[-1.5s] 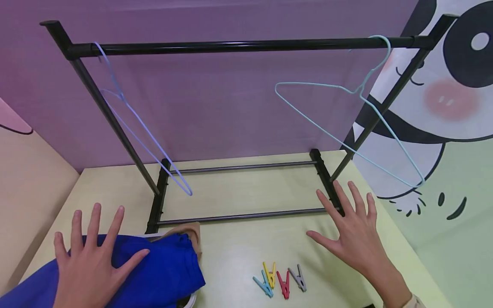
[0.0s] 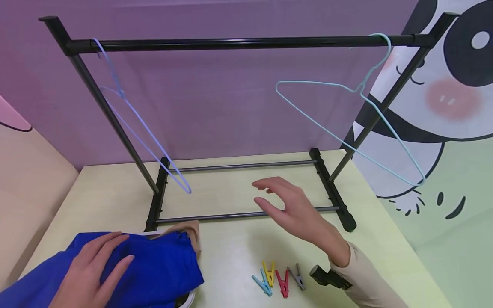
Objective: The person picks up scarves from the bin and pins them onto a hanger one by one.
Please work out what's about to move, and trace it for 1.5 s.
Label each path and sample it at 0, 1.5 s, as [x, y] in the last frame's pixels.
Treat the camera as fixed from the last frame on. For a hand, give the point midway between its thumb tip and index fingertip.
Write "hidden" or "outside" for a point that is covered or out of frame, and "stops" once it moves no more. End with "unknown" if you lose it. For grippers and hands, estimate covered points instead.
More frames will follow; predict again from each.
left hand: [145, 243] [91, 245]
right hand: [264, 193] [191, 137]

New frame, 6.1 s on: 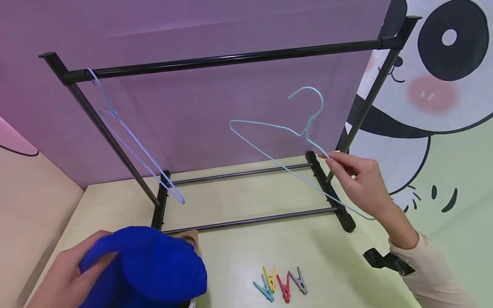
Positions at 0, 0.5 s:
mint green wire hanger: [304, 135] [293, 142]
blue fringed scarf: [140, 269] [146, 253]
left hand: [135, 243] [145, 213]
right hand: [332, 162] [320, 167]

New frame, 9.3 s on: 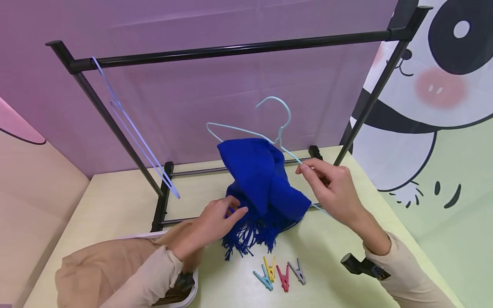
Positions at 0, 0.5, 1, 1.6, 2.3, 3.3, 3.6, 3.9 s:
mint green wire hanger: [278, 142] [276, 145] [276, 147] [276, 147] [274, 148] [272, 151] stops
blue fringed scarf: [260, 192] [259, 192] [259, 193] [260, 192] [261, 194] [254, 196] [252, 195] [248, 193]
left hand: [254, 204] [266, 204] [269, 204] [268, 199] [257, 185] [242, 158] [238, 148] [234, 143]
right hand: [307, 171] [306, 174] [306, 177] [305, 177] [305, 177] [303, 180] stops

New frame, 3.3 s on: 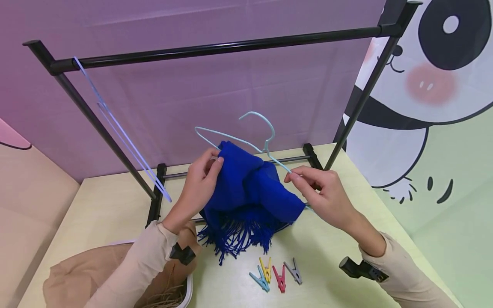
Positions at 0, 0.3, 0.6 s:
left hand: [235, 159] [231, 148] [226, 143]

